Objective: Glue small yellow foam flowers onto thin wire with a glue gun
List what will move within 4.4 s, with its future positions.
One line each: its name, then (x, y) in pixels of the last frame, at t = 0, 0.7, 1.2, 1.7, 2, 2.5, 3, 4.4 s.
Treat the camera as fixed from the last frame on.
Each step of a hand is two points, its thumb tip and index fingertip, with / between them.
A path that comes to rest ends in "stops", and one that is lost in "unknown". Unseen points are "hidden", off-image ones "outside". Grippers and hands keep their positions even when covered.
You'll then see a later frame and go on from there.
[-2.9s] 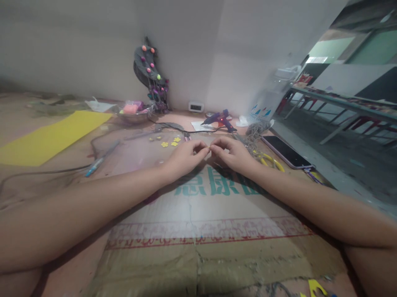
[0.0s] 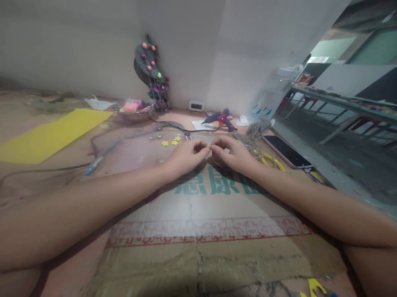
left hand: (209, 149)/(207, 155) (209, 149)/(207, 156) (209, 149)/(207, 154) (208, 145)/(207, 149) stops
right hand: (212, 147)/(212, 150) (211, 147)/(212, 150) (212, 145)/(213, 150) (215, 142)/(213, 144) (236, 120)/(236, 122) (214, 148)/(213, 151) (212, 156)/(213, 164) (220, 124)/(222, 120)

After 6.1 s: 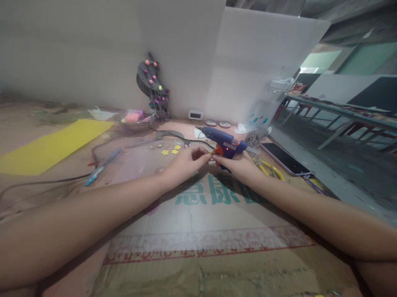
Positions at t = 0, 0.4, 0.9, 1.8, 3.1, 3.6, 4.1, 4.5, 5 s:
yellow foam flower on thin gray wire: (212, 153) (207, 151) (208, 148) (202, 143) (197, 138) (197, 139) (198, 140) stops
blue hot glue gun: (225, 143) (224, 143) (225, 142) (232, 147) (227, 148) stops
left hand: (211, 156)/(209, 160) (206, 151)/(204, 155) (208, 149)/(205, 152) (200, 144)/(200, 147) (197, 141)/(197, 144) (197, 141)/(197, 145) (198, 142)/(198, 146) stops
right hand: (212, 155)/(216, 158) (212, 155)/(214, 158) (214, 154)/(214, 157) (221, 152)/(218, 152) stops

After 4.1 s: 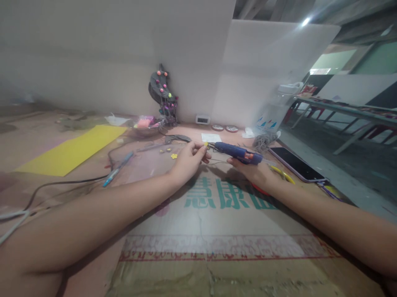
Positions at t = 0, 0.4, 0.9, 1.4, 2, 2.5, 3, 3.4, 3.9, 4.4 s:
yellow foam flower on thin gray wire: (206, 144) (207, 145) (207, 146) (207, 145) (206, 144) (210, 148) (214, 153) stops
blue hot glue gun: (236, 153) (236, 152) (236, 153) (237, 152) (236, 152) (245, 142) (234, 126) (223, 130) stops
left hand: (206, 147)/(206, 150) (208, 147)/(207, 151) (208, 147)/(207, 151) (207, 147)/(206, 150) (206, 146)/(205, 149) (210, 150)/(209, 154) (215, 154)/(211, 158) (215, 156)/(213, 160) (215, 157)/(214, 161) (214, 153)/(212, 156)
right hand: (227, 157)/(226, 153) (227, 157)/(228, 154) (227, 158)/(227, 154) (227, 157)/(227, 154) (226, 157)/(226, 152) (234, 145)/(234, 152) (226, 131)/(227, 132) (223, 135)/(226, 134) (229, 138)/(231, 136) (220, 157)/(221, 168)

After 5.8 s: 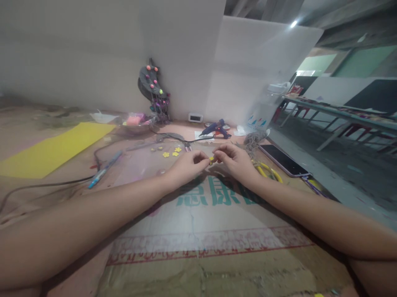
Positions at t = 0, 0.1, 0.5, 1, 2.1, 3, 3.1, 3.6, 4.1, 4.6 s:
left hand: (211, 160)/(208, 165) (210, 158)/(208, 163) (209, 155)/(206, 160) (208, 157)/(207, 162) (210, 158)/(208, 162) (209, 161)/(208, 164) (206, 159)/(207, 154) (205, 151)/(206, 155) (208, 157)/(205, 165) (209, 158)/(206, 165)
right hand: (215, 151)/(214, 154) (215, 151)/(212, 154) (211, 155)/(209, 160) (209, 157)/(209, 162) (212, 154)/(212, 157) (212, 157)/(213, 159) (211, 159)/(212, 160) (209, 160)/(209, 163) (211, 156)/(212, 157) (211, 156)/(211, 157)

